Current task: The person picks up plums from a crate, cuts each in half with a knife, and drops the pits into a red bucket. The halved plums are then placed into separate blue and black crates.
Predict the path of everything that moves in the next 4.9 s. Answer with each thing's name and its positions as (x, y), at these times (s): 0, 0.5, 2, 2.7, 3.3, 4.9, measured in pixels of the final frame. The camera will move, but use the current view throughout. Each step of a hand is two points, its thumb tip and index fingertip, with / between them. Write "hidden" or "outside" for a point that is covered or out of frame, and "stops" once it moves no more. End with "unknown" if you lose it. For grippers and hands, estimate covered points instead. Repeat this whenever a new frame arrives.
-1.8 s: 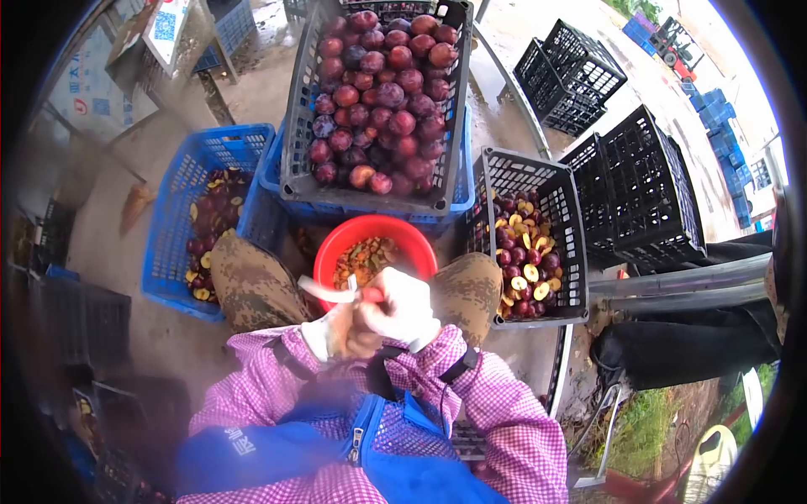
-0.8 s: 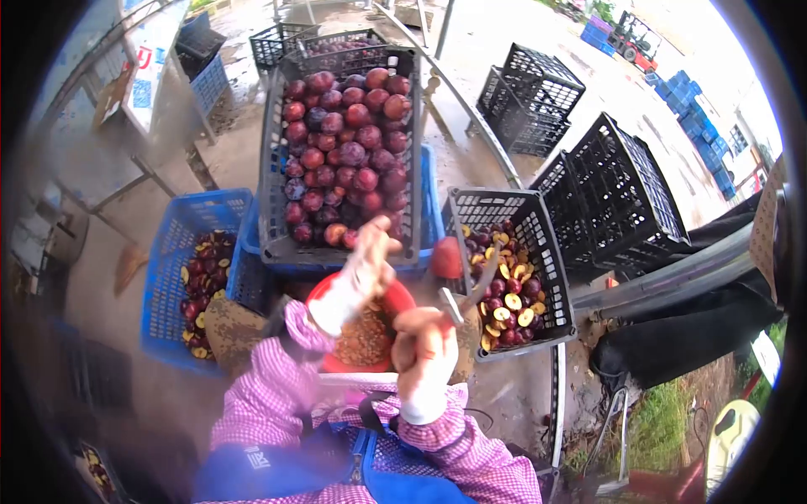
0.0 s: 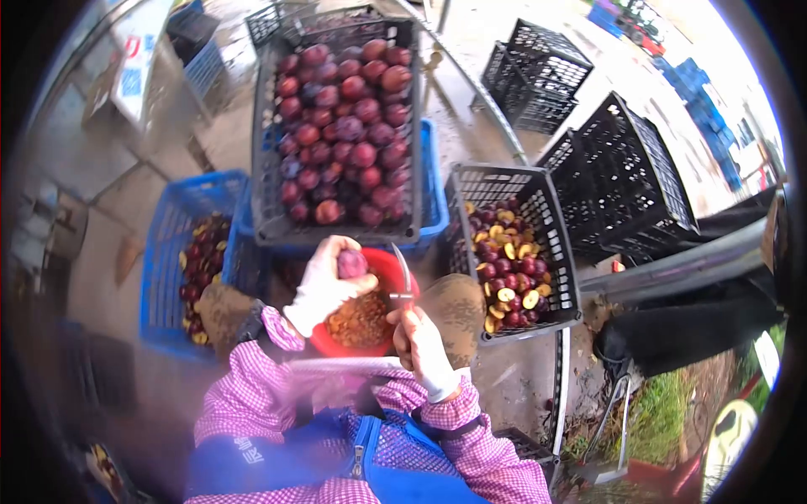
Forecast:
red-handled curved knife: (406, 294) (358, 318) (375, 338) (370, 325) (366, 312) (532, 261)
red plum: (352, 263) (348, 316) (361, 313) (358, 329) (355, 302) (188, 238)
left hand: (370, 274)/(355, 244) (360, 329)/(349, 297) (339, 318)/(347, 293) (350, 305)/(359, 281) (351, 299)/(362, 292) (174, 246)/(209, 218)
right hand: (407, 306)/(390, 315) (356, 331)/(362, 329) (365, 344)/(378, 343) (358, 332)/(370, 320) (362, 330)/(373, 327) (509, 264)/(510, 261)

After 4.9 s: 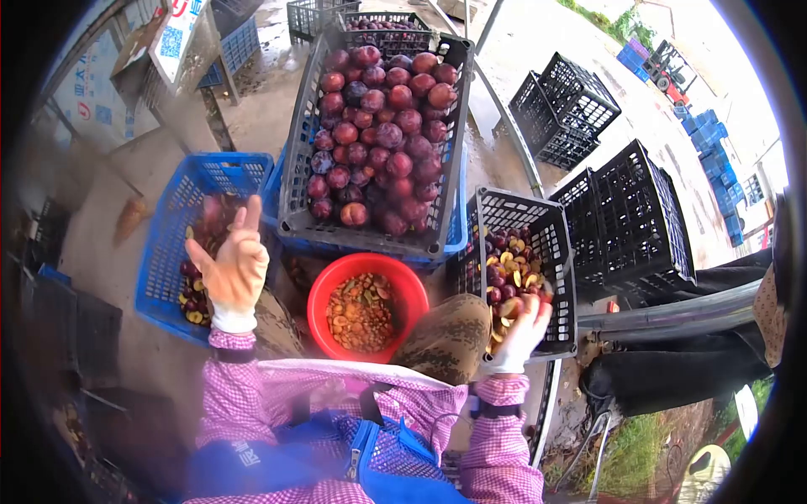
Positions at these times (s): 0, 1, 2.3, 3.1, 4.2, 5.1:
red-handled curved knife: (546, 292) (409, 293) (376, 322) (383, 337) (370, 334) (364, 326)
red plum: (354, 214) (355, 265) (361, 313) (356, 302) (357, 306) (356, 299)
left hand: (199, 223)/(244, 202) (334, 231)/(364, 245) (365, 306)/(367, 300) (329, 277)/(358, 279) (363, 304)/(370, 283) (330, 281)/(363, 283)
right hand: (525, 292)/(525, 289) (410, 302)/(392, 313) (373, 330)/(364, 344) (381, 345)/(380, 350) (368, 339)/(368, 337) (363, 337)/(372, 331)

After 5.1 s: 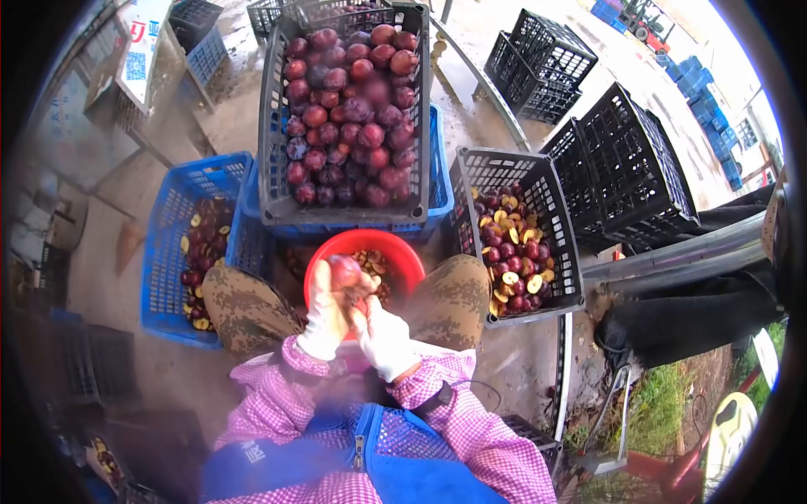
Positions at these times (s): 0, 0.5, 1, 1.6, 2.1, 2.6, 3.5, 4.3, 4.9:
red-handled curved knife: (356, 300) (371, 256) (343, 319) (350, 267) (419, 244) (408, 201) (464, 276) (368, 288) (364, 291)
red plum: (342, 272) (359, 292) (351, 340) (352, 294) (361, 307) (371, 288) hidden hidden hidden
red plum: (376, 195) (376, 195) (376, 195) (376, 195) (376, 195) (376, 195) (403, 183) (354, 288) (350, 287)
left hand: (311, 257)/(346, 256) (355, 282)/(364, 282) (362, 307)/(371, 323) (341, 270)/(360, 282) (350, 276)/(374, 304) (358, 264)/(382, 265) (396, 172)/(391, 171) (332, 263)/(354, 262) (328, 256)/(355, 259)
right hand: (356, 311)/(365, 304) (362, 276)/(378, 274) (354, 318)/(369, 313) (353, 275)/(367, 273) (409, 258)/(392, 262) (404, 222)/(383, 215) (457, 284)/(442, 284) (363, 303)/(370, 300) (370, 301)/(363, 332)

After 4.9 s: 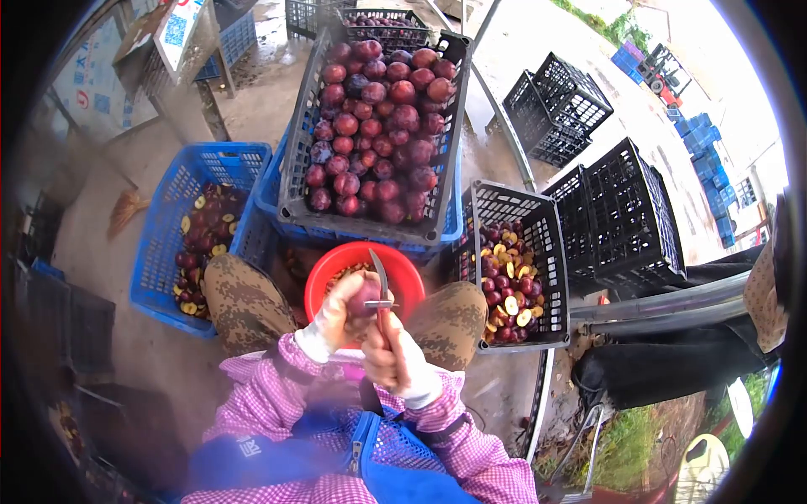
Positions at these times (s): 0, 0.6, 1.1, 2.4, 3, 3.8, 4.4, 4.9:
red-handled curved knife: (383, 304) (386, 323) (384, 325) (368, 316) (380, 320) (401, 273) (425, 269) (569, 299)
red plum: (364, 297) (366, 297) (369, 302) (362, 289) (377, 291) (378, 303) (372, 316) (181, 191)
left hand: (350, 265)/(373, 272) (365, 302)/(365, 269) (375, 316)/(368, 269) (361, 284)/(368, 273) (361, 272)/(382, 274) (375, 294)/(377, 290) (363, 282)/(379, 316) (204, 188)/(262, 171)
right hand: (388, 313)/(376, 342) (390, 336)/(390, 341) (383, 335)/(386, 334) (363, 324)/(370, 319) (370, 324)/(378, 321) (389, 281)/(394, 286) (420, 275)/(399, 279) (560, 289)/(560, 288)

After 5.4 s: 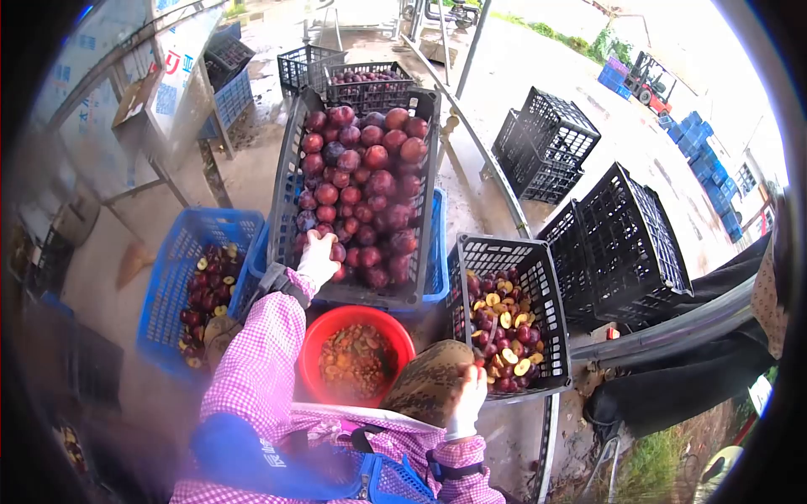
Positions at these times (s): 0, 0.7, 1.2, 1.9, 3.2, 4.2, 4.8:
red-handled curved knife: (479, 362) (357, 365) (355, 387) (357, 392) (350, 388) (340, 381) (341, 379)
red plum: (323, 246) (341, 360) (344, 379) (334, 365) (333, 363) (332, 358) (328, 354)
left hand: (337, 258)/(333, 230) (348, 372)/(337, 338) (354, 397)/(340, 358) (332, 374)/(340, 350) (333, 372)/(340, 348) (317, 343)/(345, 342) (339, 359)/(336, 334)
right hand: (471, 360)/(460, 362) (357, 377)/(356, 384) (352, 393)/(358, 396) (358, 403)/(364, 402) (351, 394)/(361, 390) (333, 386)/(343, 385) (336, 387)/(342, 382)

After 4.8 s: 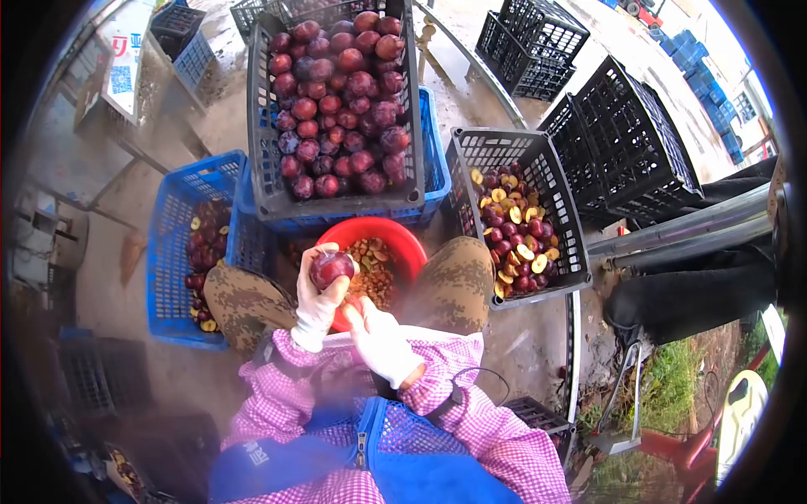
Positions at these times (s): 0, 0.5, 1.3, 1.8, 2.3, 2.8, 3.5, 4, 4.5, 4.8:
red-handled curved knife: (352, 296) (351, 278) (360, 251) (424, 232) (377, 182) (470, 248) (378, 258) (363, 284) (362, 287) (365, 291)
red plum: (333, 270) (340, 255) (358, 279) (365, 289) (346, 232) hidden hidden hidden hidden hidden
red plum: (361, 161) (361, 161) (361, 161) (361, 161) (361, 161) (362, 160) (350, 254) (348, 282) (350, 287) (345, 290)
left hand: (344, 270)/(336, 245) (333, 242)/(339, 242) (348, 266)/(359, 268) (348, 257)/(375, 280) (355, 235)/(381, 215) (355, 169)/(365, 141) (356, 261)/(354, 229) (354, 296)/(349, 260) (353, 297)/(347, 267) (343, 310)/(357, 274)
right hand: (347, 305)/(353, 299) (347, 288)/(359, 287) (363, 260)/(377, 265) (417, 239)/(397, 247) (363, 209)/(357, 200) (460, 259)/(447, 258) (380, 268)/(374, 280) (364, 295)/(371, 290) (360, 293)/(363, 302) (375, 292)/(379, 329)

